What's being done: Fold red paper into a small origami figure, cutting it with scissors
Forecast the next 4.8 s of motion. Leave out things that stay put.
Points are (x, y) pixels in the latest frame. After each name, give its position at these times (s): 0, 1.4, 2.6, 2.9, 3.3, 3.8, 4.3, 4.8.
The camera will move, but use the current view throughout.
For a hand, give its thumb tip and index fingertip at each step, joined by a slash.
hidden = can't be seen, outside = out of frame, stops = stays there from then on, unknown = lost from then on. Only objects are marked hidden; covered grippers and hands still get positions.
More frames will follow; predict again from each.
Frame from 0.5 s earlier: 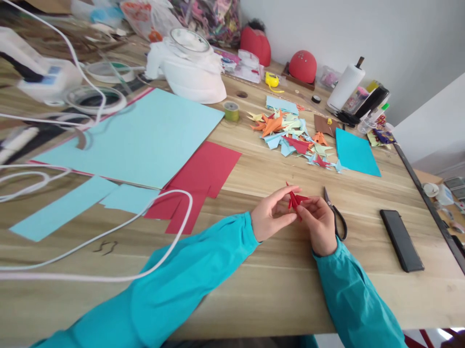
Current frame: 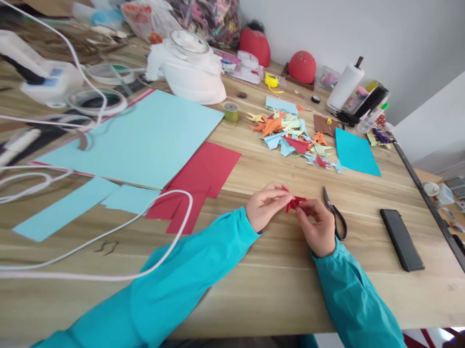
left hand: (294, 198)/(295, 199) (297, 208)/(295, 202) (296, 212)/(295, 207) (298, 209)/(293, 206) (295, 204)/(299, 200) (291, 200)/(290, 190) (294, 207)/(291, 203) (290, 201)/(285, 199)
right hand: (297, 210)/(297, 208) (300, 207)/(306, 196) (295, 211)/(295, 208) (298, 209)/(300, 206) (302, 206)/(303, 203) (304, 205)/(306, 203) (300, 208)/(301, 205) (302, 207)/(308, 204)

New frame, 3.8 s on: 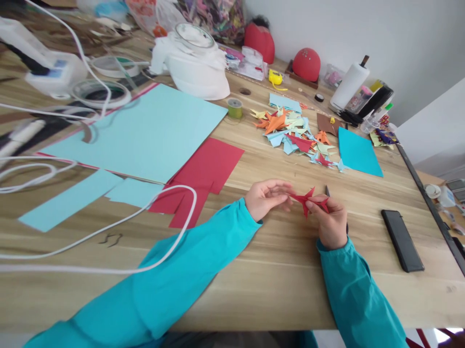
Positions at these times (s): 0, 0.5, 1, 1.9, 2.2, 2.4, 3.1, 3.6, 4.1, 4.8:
small red origami crane: (305, 200) (302, 202) (303, 199) (337, 187) (352, 179) (357, 179) (338, 165) stops
red paper sheet: (219, 165) (219, 165) (219, 165) (219, 165) (219, 165) (219, 165) (219, 165) (219, 165) (219, 165) (223, 152)
left hand: (295, 198)/(293, 188) (297, 205)/(294, 201) (293, 199)/(288, 196) (283, 184)/(276, 180) (282, 183)/(276, 180) (281, 182)/(275, 180) (280, 180)/(275, 177) (280, 179)/(275, 176) (288, 188)/(285, 187) (243, 153)/(238, 148)
right hand: (307, 203)/(308, 201) (303, 206)/(304, 204) (304, 205)/(311, 203) (339, 194)/(341, 194) (353, 185)/(350, 189) (358, 184)/(355, 186) (342, 166)/(341, 171) (352, 175)/(345, 180) (302, 180)/(300, 195) (297, 191)/(293, 204)

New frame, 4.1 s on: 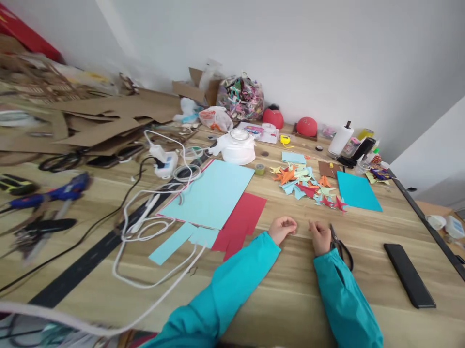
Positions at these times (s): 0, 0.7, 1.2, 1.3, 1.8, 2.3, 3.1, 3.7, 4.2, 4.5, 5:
red paper sheet: (248, 213) (253, 202) outside (327, 268) (297, 228) (304, 237) (296, 231) (296, 234) (296, 236) (296, 231) (297, 236)
left hand: (299, 227)/(297, 227) (266, 202)/(262, 198) (339, 292)/(344, 290) (318, 258)/(319, 256) (288, 224)/(279, 210) (286, 240)/(296, 236) (286, 242)/(289, 245) (288, 243)/(290, 248) (288, 242)/(292, 245) (284, 239)/(289, 237) (294, 260)/(297, 247)
right hand: (310, 220)/(309, 232) (307, 229)/(305, 240) (303, 233)/(304, 226) (304, 233)/(305, 226) (307, 235)/(311, 225) (315, 235)/(313, 233) (311, 246)/(304, 245) (313, 247)/(304, 240) (304, 260)/(298, 253) (304, 252)/(297, 249) (302, 245)/(306, 248)

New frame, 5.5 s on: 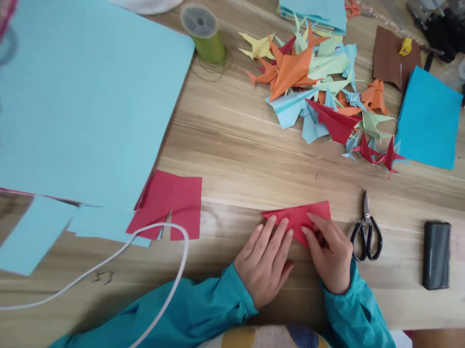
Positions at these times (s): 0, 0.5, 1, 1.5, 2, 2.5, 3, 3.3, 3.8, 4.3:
right hand: (308, 228)/(307, 216) (308, 228)/(305, 212) (309, 226)/(307, 210) (309, 227)/(307, 211) (309, 226)/(309, 210) (310, 226)/(308, 209) (310, 225)/(310, 206) (310, 226)/(311, 207) stops

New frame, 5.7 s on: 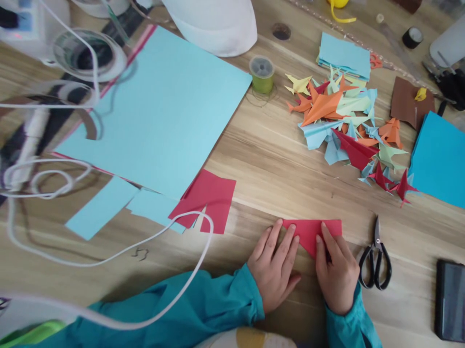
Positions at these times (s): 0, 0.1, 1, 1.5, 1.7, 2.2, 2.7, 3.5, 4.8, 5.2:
left hand: (302, 273)/(298, 237) (303, 274)/(299, 237) (303, 273)/(301, 238) (303, 273)/(302, 242) (302, 273)/(301, 242) (301, 272)/(299, 239) (301, 271)/(298, 237) (304, 267)/(297, 232) (297, 257)/(296, 224) (297, 264)/(306, 233)
right hand: (320, 240)/(321, 225) (320, 241)/(321, 225) (321, 241)/(321, 224) (321, 240)/(320, 225) (320, 241)/(320, 225) (321, 241)/(320, 224) (321, 241)/(320, 224) (311, 239)/(321, 222) (314, 234)/(326, 217) (300, 258)/(308, 238)

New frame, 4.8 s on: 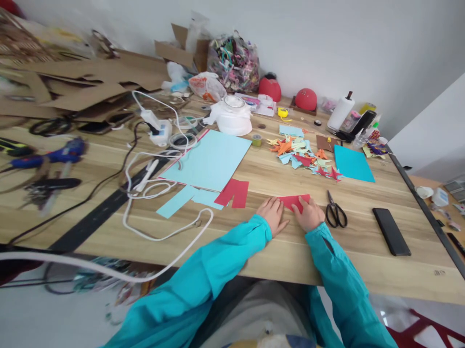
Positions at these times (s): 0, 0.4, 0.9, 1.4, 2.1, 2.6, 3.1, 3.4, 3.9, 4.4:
left hand: (288, 220)/(283, 202) (290, 226)/(290, 207) (292, 226)/(292, 206) (289, 223)/(292, 205) (292, 198)/(283, 186) (281, 194)/(284, 185) (282, 194)/(284, 183) (281, 194)/(284, 184) (281, 192)/(284, 184) (292, 203)/(288, 194)
right hand: (294, 205)/(300, 197) (289, 215)/(292, 207) (310, 227)/(309, 221) (291, 218)/(292, 211) (290, 209)/(289, 204) (285, 200)/(285, 193) (288, 205)/(287, 199) (296, 220)/(295, 215) (292, 211)/(289, 204) (289, 211)/(286, 203)

